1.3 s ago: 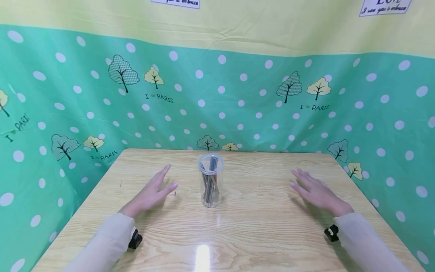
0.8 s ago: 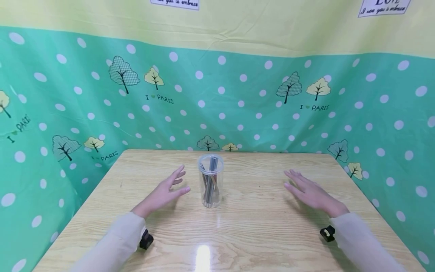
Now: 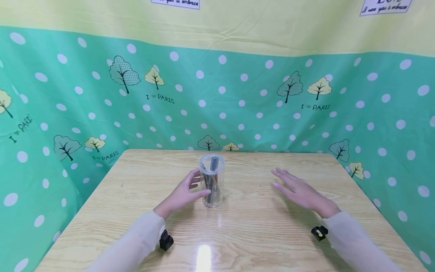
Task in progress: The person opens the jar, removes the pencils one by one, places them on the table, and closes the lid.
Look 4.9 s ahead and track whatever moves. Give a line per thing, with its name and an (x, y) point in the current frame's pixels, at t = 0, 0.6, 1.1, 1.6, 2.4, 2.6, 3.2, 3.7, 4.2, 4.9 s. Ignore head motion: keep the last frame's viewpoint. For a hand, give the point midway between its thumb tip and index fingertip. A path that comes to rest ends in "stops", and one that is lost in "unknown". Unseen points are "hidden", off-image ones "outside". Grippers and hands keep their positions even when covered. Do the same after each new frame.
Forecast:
left hand: (203, 181) (208, 174) stops
right hand: (272, 177) (262, 176) (246, 170) (230, 166) (207, 166) (206, 166) (205, 165) (206, 164) (206, 166) (206, 168)

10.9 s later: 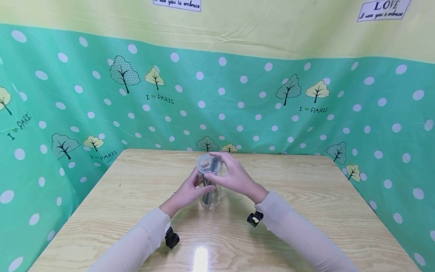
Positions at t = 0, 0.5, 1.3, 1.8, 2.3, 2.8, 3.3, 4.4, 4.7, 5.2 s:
clear plastic jar lid: (209, 164) (210, 163) (212, 161) (220, 163) (228, 173) (232, 184) (234, 195) (225, 218) (223, 220) (221, 221)
right hand: (205, 165) (204, 165) (208, 162) (216, 164) (224, 174) (228, 185) (229, 195) (222, 219) (220, 220) (217, 222)

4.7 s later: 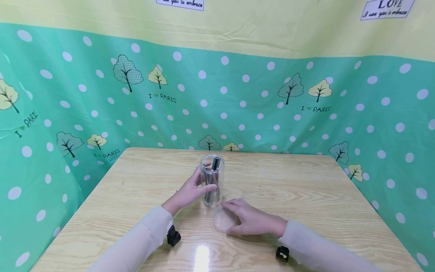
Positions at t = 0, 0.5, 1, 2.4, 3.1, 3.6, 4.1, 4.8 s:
right hand: (222, 219) (219, 220) (217, 221) (227, 179) (218, 171) (213, 171) stops

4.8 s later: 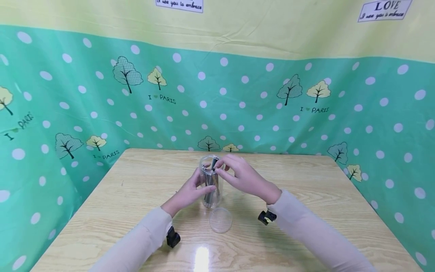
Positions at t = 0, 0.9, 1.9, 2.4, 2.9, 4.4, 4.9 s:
red and black striped pencil: (217, 184) (220, 171) (228, 152) (236, 145) (245, 145) (248, 181) (250, 191)
right hand: (213, 172) (219, 156) (235, 133) (248, 123) (256, 120) (247, 149) (248, 163)

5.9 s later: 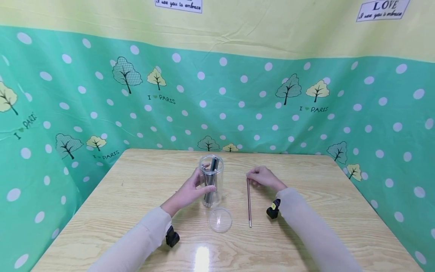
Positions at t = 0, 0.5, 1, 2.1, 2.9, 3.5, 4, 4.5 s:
right hand: (245, 178) (245, 180) (244, 180) (247, 174) (242, 168) (231, 163) (223, 164) (214, 171)

